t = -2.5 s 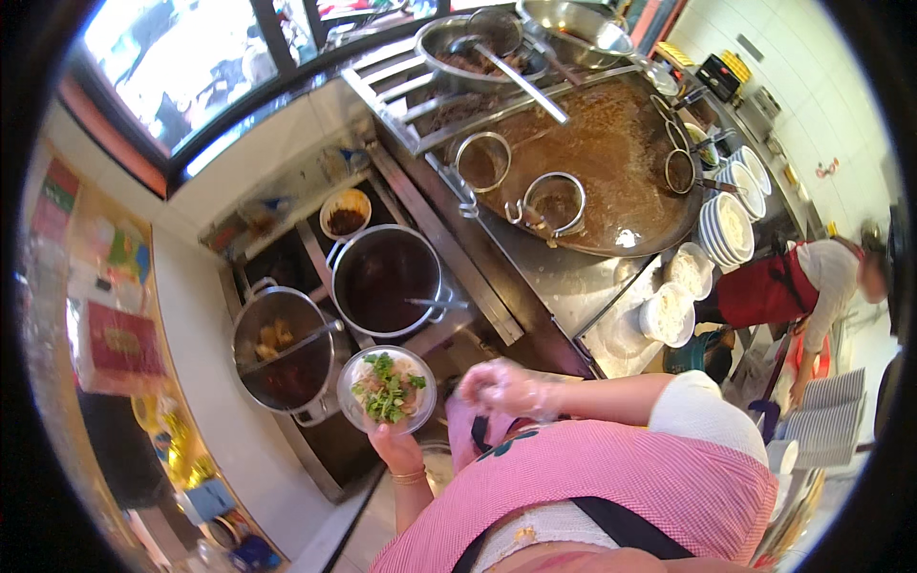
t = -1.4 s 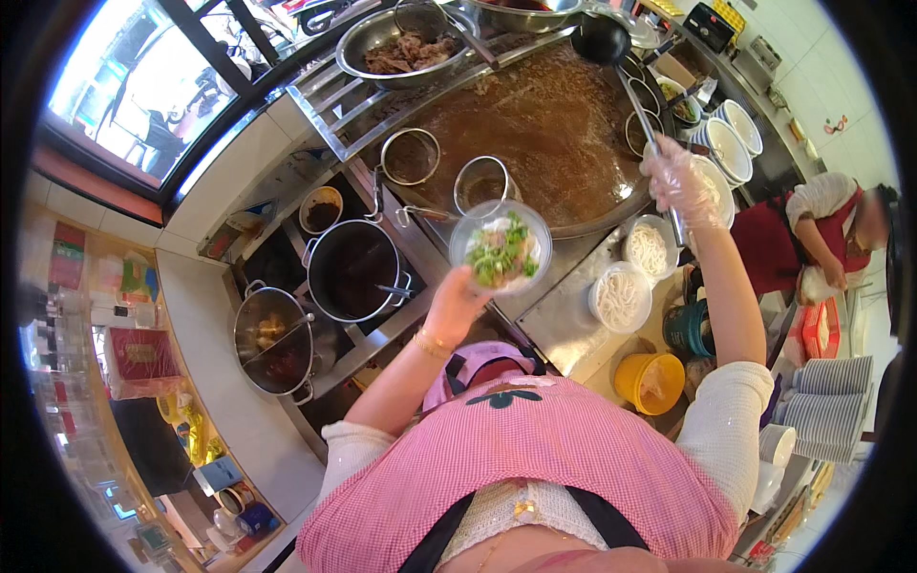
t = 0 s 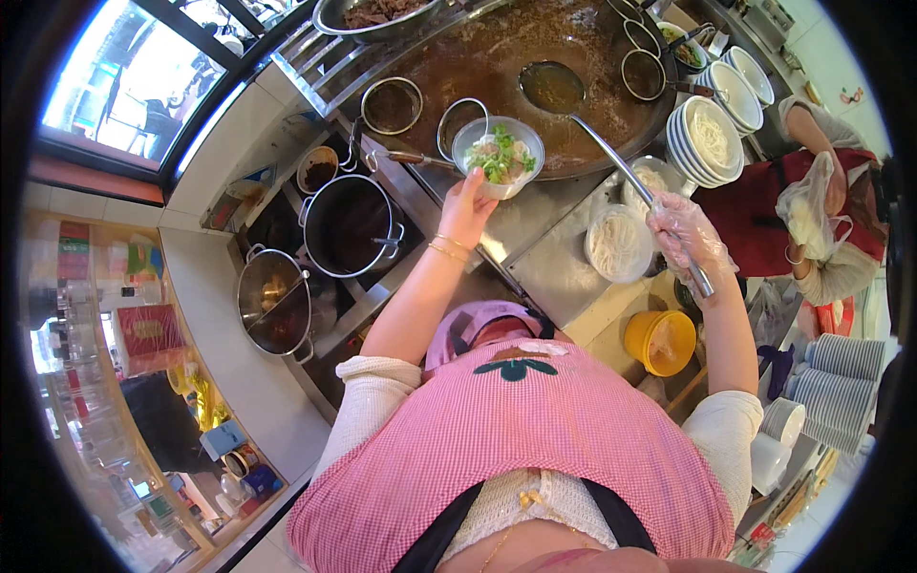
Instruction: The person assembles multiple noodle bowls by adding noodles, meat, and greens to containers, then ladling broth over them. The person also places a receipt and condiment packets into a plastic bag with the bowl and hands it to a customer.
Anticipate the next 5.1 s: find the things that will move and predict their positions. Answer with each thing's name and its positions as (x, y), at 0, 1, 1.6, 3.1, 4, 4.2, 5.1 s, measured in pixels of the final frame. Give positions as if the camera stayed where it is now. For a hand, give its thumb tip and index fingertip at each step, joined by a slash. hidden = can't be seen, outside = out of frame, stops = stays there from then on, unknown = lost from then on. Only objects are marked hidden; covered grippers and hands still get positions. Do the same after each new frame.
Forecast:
clear plastic bowl of noodles: (497, 155) (497, 159) (497, 160) (495, 164) (471, 230) (448, 258) (434, 456)
long-handled metal ladle: (602, 146) (579, 159) (602, 125) (581, 182) (573, 130) (480, 69) hidden
left hand: (474, 170)/(482, 173) (471, 178)/(476, 182) (473, 180)/(479, 186) (468, 182)/(479, 183) (446, 267)/(451, 253) (429, 296)/(431, 275) (453, 466)/(441, 441)
right hand: (657, 219)/(644, 194) (640, 272)/(636, 232) (623, 184)/(625, 173) (639, 285)/(629, 245) (643, 217)/(625, 180) (566, 161)/(548, 121) (370, 348)/(348, 338)

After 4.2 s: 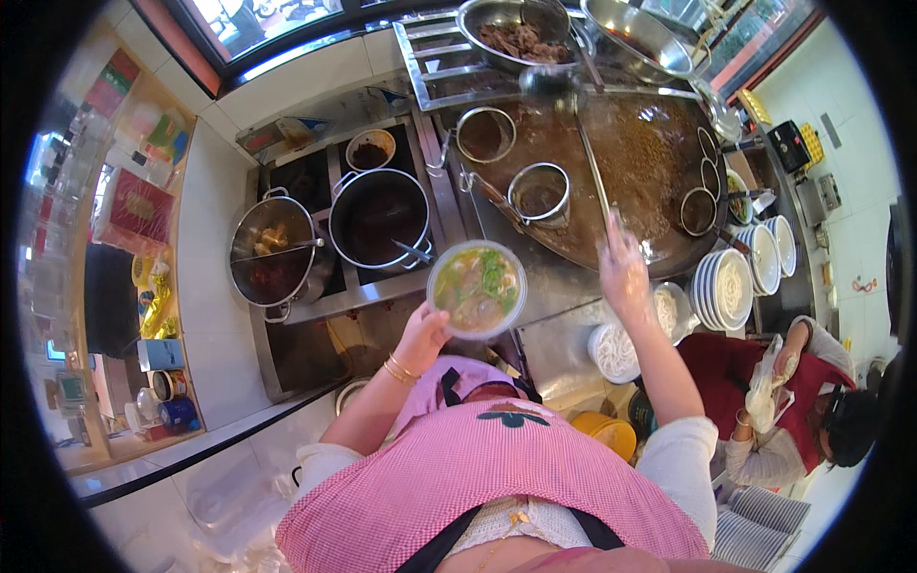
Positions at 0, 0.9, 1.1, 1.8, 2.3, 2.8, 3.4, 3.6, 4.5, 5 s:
clear plastic bowl of noodles: (477, 288) (390, 458) (384, 513) outside outside outside outside stops
left hand: (444, 314)/(450, 296) (397, 479)/(393, 451) (402, 531)/(392, 510) outside outside outside outside outside outside outside
right hand: (610, 252)/(615, 213) (387, 338)/(368, 319) (362, 479)/(359, 468) outside outside outside outside outside outside outside

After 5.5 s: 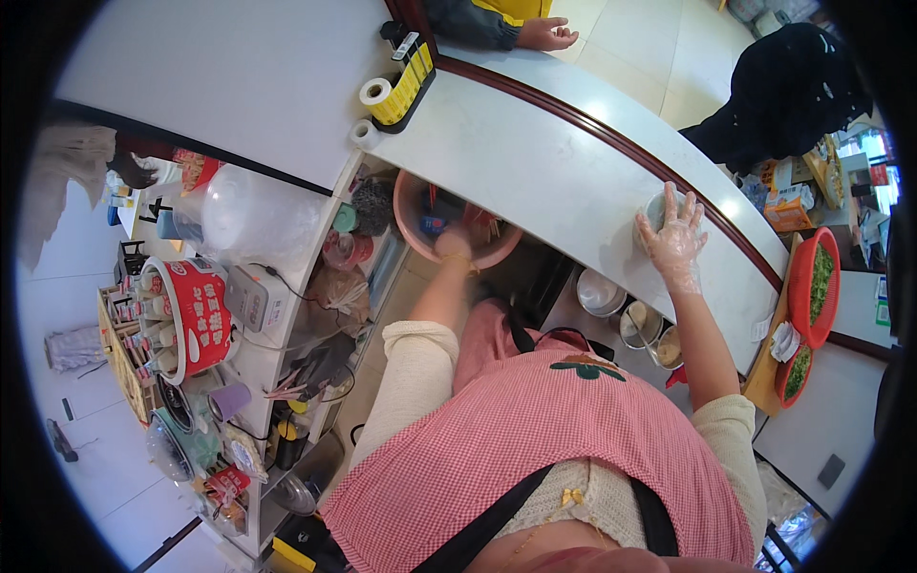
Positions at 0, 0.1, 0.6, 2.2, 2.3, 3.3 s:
chopsticks in red wrapper: hidden hidden (494, 225) (611, 207) (611, 207) hidden
clear plastic bag: hidden hidden hidden (110, 239) (143, 229) (643, 236)
left hand: (463, 230)/(456, 229) (463, 232)/(457, 232) (470, 254)/(478, 243) (159, 258)/(154, 249) (181, 258)/(177, 248) (582, 182)/(631, 227)

